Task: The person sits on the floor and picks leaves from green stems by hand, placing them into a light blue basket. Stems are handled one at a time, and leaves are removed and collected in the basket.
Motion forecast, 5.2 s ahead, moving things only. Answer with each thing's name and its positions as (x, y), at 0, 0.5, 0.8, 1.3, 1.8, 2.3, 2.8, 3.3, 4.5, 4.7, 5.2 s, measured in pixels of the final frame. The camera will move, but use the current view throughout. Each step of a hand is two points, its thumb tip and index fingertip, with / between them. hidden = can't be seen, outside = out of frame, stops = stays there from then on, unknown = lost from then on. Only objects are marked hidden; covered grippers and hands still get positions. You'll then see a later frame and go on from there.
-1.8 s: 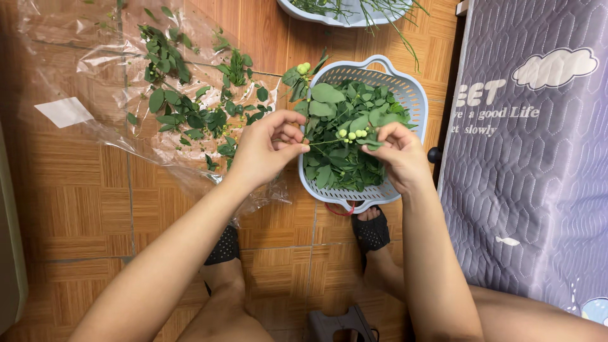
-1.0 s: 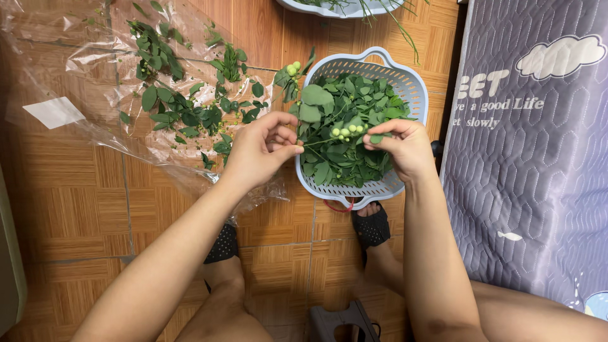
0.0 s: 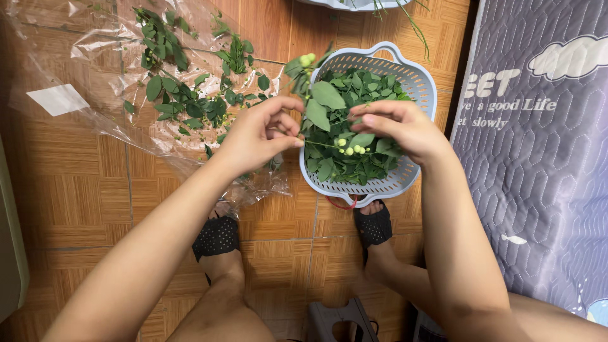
green stem with berries: (312, 139) (311, 136) (305, 135) (299, 130) (261, 110) (196, 97) (188, 101) (192, 103) (287, 144) (283, 148) (291, 155)
light blue basket of leaves: (368, 124) (368, 124) (368, 124) (368, 124) (368, 124) (368, 124) (368, 124) (368, 124) (383, 141) (368, 134) (340, 110)
left hand: (296, 142)/(301, 112) (296, 141)/(300, 111) (294, 139)/(294, 109) (288, 135)/(285, 102) (252, 121)/(245, 86) (193, 113)/(169, 83) (181, 112)/(155, 79) (182, 116)/(158, 81) (269, 149)/(272, 122) (267, 148)/(267, 131) (271, 145)/(280, 138)
right hand: (366, 124)/(355, 117) (366, 137)/(361, 128) (378, 124)/(372, 118) (380, 137)/(379, 128) (383, 123)/(384, 111) (317, 115)/(317, 101) (322, 124)/(323, 117) (312, 109)/(315, 105) (326, 139)/(334, 124) (311, 128)/(318, 111) (296, 137)/(287, 126)

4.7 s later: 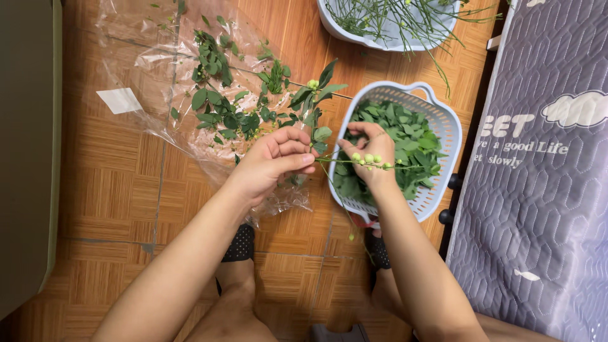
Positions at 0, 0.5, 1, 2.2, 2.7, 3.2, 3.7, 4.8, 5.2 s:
green stem with berries: (321, 156) (325, 164) (330, 168) (330, 161) (333, 162) (332, 164) (333, 165) (333, 167) (333, 170)
light blue basket of leaves: (395, 152) (373, 126) stops
left hand: (307, 155)/(308, 140) (308, 153)/(316, 147) (318, 163)/(324, 155) (322, 164)/(325, 157) (325, 166)/(326, 166) (325, 168)/(325, 165) (327, 171)/(328, 167) (325, 171)/(326, 169) (323, 169)/(327, 167)
right hand: (341, 143)/(349, 128) (332, 148)/(323, 138) (346, 149)/(338, 135) (370, 149)/(372, 134) (373, 141)/(376, 133) (374, 142)/(378, 132) (368, 157)/(371, 153) (384, 128)/(387, 123) (381, 135)/(388, 127)

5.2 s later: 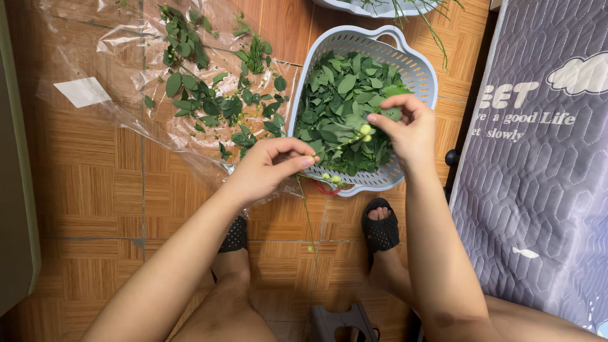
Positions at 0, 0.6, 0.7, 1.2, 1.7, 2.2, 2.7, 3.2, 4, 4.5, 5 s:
right hand: (372, 118)/(379, 109) (355, 127)/(350, 90) (357, 120)/(354, 96) (358, 120)/(356, 112) (375, 121)/(376, 104) (368, 128)/(367, 116) (381, 122)/(383, 109) (353, 130)/(344, 116) (358, 138)/(365, 124) (368, 132)/(369, 114) (369, 126)/(372, 117)

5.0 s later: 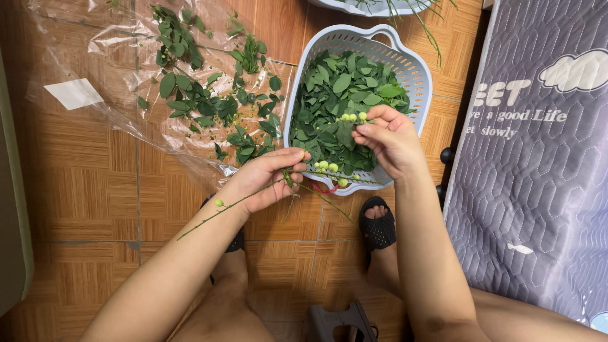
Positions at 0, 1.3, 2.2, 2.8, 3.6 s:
green stem with berries: (312, 161) (307, 159) (310, 159) (287, 150) (275, 118)
left hand: (298, 155)/(306, 158) (302, 149)/(310, 151) (302, 147)/(307, 150) (274, 134)/(281, 136) (253, 107)/(263, 103)
right hand: (365, 125)/(368, 116) (333, 128)/(330, 121) (324, 142)/(325, 131) (373, 129)/(364, 117) (370, 131)/(373, 125)

